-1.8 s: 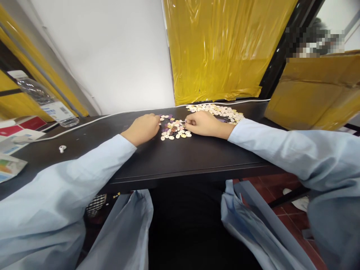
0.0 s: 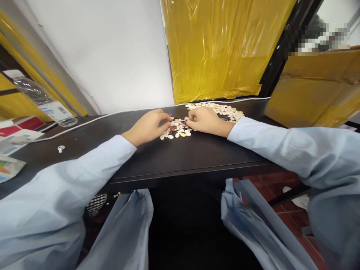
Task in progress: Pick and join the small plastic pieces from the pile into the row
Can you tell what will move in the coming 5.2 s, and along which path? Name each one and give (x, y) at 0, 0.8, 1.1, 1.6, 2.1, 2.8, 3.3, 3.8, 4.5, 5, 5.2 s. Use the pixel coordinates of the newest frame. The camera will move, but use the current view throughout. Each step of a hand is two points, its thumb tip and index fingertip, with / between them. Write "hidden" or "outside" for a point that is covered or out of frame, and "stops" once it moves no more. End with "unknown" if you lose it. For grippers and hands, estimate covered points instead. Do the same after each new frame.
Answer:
row of small joined plastic pieces: (186, 119) (186, 119) (186, 119) (186, 119) (185, 120) (185, 120) (183, 122) (180, 122) stops
small purple plastic piece: hidden hidden hidden hidden hidden (161, 124) (172, 123) (178, 122) stops
left hand: (171, 123)/(172, 124) (155, 127)/(163, 125) (154, 127)/(161, 125) (156, 127)/(163, 126) (155, 126)/(163, 125) (155, 126)/(163, 126) (172, 123)/(184, 110) (178, 124)/(182, 120) (179, 124)/(179, 125) (179, 127)/(181, 125) (179, 127)/(179, 127)
right hand: (190, 121)/(193, 124) (190, 122)/(193, 125) (189, 122)/(192, 125) (189, 123)/(191, 126) (188, 124)/(191, 127) (188, 125)/(192, 127) (182, 124)/(187, 126) (181, 125)/(186, 127) (182, 122)/(184, 124) (182, 126)/(185, 128) (182, 126)/(183, 127)

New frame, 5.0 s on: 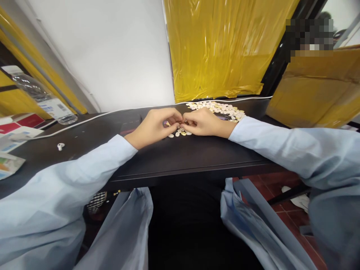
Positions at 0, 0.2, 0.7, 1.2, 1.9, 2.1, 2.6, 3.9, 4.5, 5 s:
row of small joined plastic pieces: (182, 124) (181, 123) (182, 124) (187, 120) (187, 118) (187, 118) (187, 118) (182, 122) (183, 122) (188, 117)
small purple plastic piece: hidden hidden hidden hidden hidden hidden (167, 121) (177, 118) (179, 121) hidden
left hand: (180, 126)/(181, 123) (180, 126)/(180, 126) (180, 126)/(182, 125) (168, 120)/(172, 120) (168, 123)/(172, 119) (171, 125)/(176, 118) (168, 123)/(170, 121) (178, 119)/(180, 117) (180, 122)/(181, 121) (162, 122)/(165, 122)
right hand: (182, 125)/(185, 127) (183, 125)/(184, 126) (184, 125)/(187, 126) (188, 122)/(186, 121) (189, 120)/(190, 121) (189, 119)/(190, 121) (189, 119)/(190, 122) (183, 124)/(183, 123) (184, 123)/(188, 129) (189, 119)/(194, 123)

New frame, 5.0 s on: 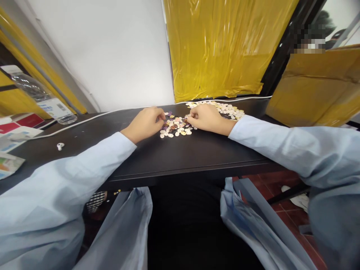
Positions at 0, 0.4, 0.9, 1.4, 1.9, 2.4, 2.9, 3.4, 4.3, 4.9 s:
left hand: (162, 122)/(165, 122) (163, 122)/(166, 120) (165, 121)/(169, 115) (163, 120)/(163, 116) (154, 121)/(162, 120) (157, 120)/(162, 121) (157, 119)/(162, 120) (156, 112)/(162, 113) (162, 117)/(169, 117) (155, 121)/(163, 121)
right hand: (189, 119)/(194, 122) (190, 119)/(194, 122) (190, 119)/(194, 123) (190, 120)/(195, 123) (190, 121)/(195, 124) (190, 121)/(194, 124) (189, 121)/(192, 124) (185, 122)/(191, 127) (184, 123)/(182, 122) (184, 123)/(183, 122)

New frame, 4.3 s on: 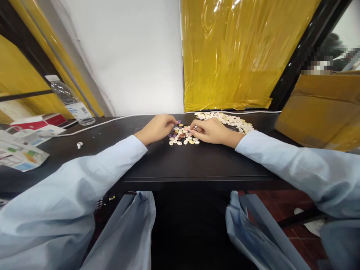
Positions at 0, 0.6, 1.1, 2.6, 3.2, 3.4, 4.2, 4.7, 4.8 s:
small purple plastic piece: hidden hidden hidden hidden hidden hidden (168, 122) (186, 129) (187, 129)
left hand: (173, 125)/(179, 125) (166, 128)/(173, 128) (178, 130)/(182, 129) (178, 124)/(181, 121) (164, 132)/(166, 133) (159, 129)/(164, 130) (167, 126)/(170, 124) (189, 133)/(190, 129) (189, 132)/(191, 128)
right hand: (193, 132)/(191, 130) (194, 132)/(192, 131) (194, 132)/(192, 131) (197, 127)/(199, 128) (197, 126)/(197, 126) (196, 127)/(197, 126) (197, 129)/(196, 128) (192, 134)/(194, 135) (191, 135)/(195, 135)

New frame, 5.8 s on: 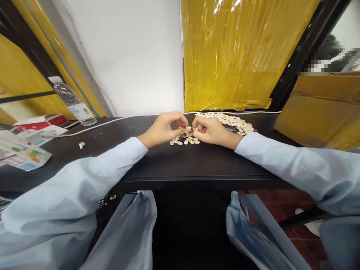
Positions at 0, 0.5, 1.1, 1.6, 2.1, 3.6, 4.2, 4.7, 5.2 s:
left hand: (185, 130)/(188, 128) (176, 128)/(178, 126) (167, 139)/(168, 140) (165, 133)/(165, 135) (161, 136)/(165, 135) (158, 127)/(164, 122) (163, 126)/(167, 127) (165, 125)/(168, 127) (161, 127)/(169, 124)

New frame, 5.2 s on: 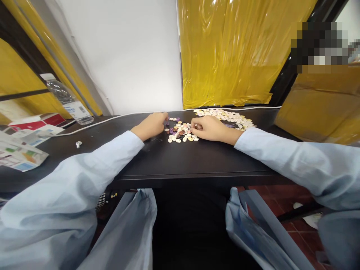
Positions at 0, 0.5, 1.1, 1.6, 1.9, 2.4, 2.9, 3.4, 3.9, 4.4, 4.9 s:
small purple plastic piece: (166, 121) (183, 124) (186, 126) (187, 126) (187, 126) (187, 126) (187, 127) hidden hidden hidden hidden
left hand: (158, 124)/(167, 121) (185, 125)/(186, 122) (188, 127)/(187, 127) (189, 126)/(186, 131) (189, 128)/(189, 130) (185, 128)/(188, 127) (186, 129)/(186, 128) (182, 127)/(184, 126) (168, 117)/(177, 113) (164, 126)/(171, 126) (162, 124)/(167, 125)
right hand: (193, 129)/(193, 130) (190, 126)/(190, 124) (191, 127)/(190, 125) (192, 128)/(192, 128) (192, 127)/(191, 127) (191, 128)/(191, 126) (191, 129)/(190, 128) (196, 128)/(194, 127) stops

